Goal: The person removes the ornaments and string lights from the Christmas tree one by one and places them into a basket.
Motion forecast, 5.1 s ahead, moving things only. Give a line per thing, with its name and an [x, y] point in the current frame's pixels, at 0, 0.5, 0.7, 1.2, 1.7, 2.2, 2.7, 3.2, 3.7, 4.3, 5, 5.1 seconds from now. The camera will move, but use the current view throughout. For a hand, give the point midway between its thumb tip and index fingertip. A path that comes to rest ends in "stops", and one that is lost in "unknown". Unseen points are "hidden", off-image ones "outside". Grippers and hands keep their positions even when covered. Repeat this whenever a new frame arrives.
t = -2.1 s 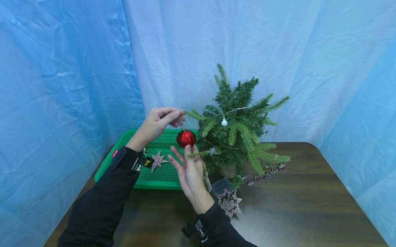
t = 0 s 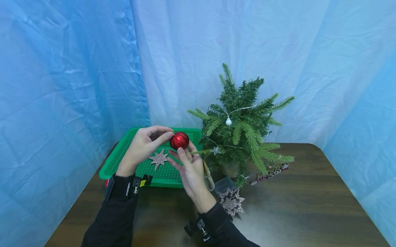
red ball ornament: [179, 141] [170, 134] [163, 130] [147, 146] [141, 154] [140, 152] [140, 155] stops
left hand: [170, 134] [161, 126] [156, 123] [148, 138] [140, 149] [139, 146] [139, 148] [147, 137] [170, 134] [191, 152] [201, 152] [202, 151]
right hand: [180, 142] [172, 147] [158, 165] [160, 192] stops

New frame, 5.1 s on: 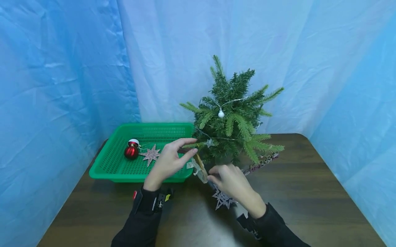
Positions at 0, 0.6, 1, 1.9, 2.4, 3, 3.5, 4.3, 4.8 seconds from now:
left hand: [196, 145] [198, 145] [198, 146] [194, 144] [190, 143] [188, 142] [186, 143] [182, 148] [181, 150]

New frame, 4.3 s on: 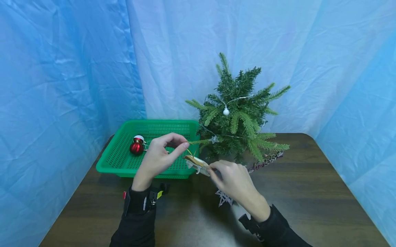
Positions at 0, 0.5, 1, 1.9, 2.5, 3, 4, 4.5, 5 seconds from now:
wooden snowman ornament: [198, 164] [198, 164] [199, 163] [199, 164] [184, 160] [159, 141] [144, 152] [140, 157] [136, 160]
left hand: [187, 145] [185, 147] [190, 155] [193, 159] [174, 151] [150, 127] [147, 138] [140, 146] [129, 150]
right hand: [207, 169] [206, 170] [207, 169] [206, 170] [203, 167] [188, 174] [183, 177] stops

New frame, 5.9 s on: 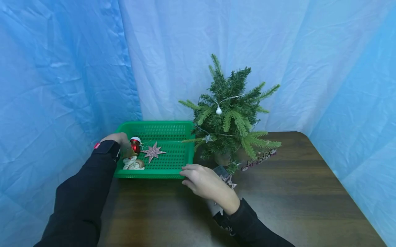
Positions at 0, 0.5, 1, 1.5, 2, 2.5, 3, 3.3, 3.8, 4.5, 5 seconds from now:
Merry Christmas sign ornament: [259, 160] [259, 160] [259, 160] [259, 160] [259, 160] [259, 160] [259, 160] [260, 158] [260, 157] [265, 159] [269, 160]
right hand: [179, 178] [188, 171] [236, 147] [264, 143] [267, 142] [265, 143] [263, 145] [263, 146] [263, 146] [267, 144] [271, 142]

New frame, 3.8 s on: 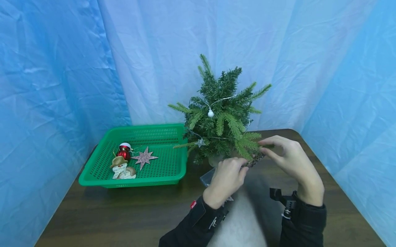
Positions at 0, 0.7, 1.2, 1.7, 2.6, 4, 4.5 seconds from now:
Merry Christmas sign ornament: [255, 159] [260, 161] [264, 161] [266, 162] [269, 163] [271, 165] [260, 166]
left hand: [246, 164] [247, 162] [249, 161] [251, 161] [254, 164] [255, 164] [244, 163]
right hand: [258, 147] [261, 145] [265, 143] [268, 141] [270, 142] [277, 150] [270, 156]

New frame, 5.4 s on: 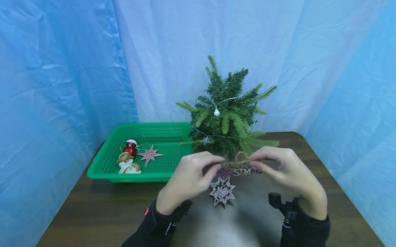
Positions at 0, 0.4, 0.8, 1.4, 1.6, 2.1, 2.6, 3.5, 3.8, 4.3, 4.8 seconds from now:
Merry Christmas sign ornament: [239, 169] [223, 167] [207, 160] [184, 151] [174, 145] [163, 136] [166, 137] [169, 145] stops
left hand: [221, 163] [209, 161] [194, 155] [165, 149] [156, 143] [147, 133] [155, 130] [159, 141] [158, 143] [162, 143] [159, 142]
right hand: [249, 164] [235, 162] [223, 156] [215, 164] [204, 169] [181, 181] [174, 183] [173, 179] unknown

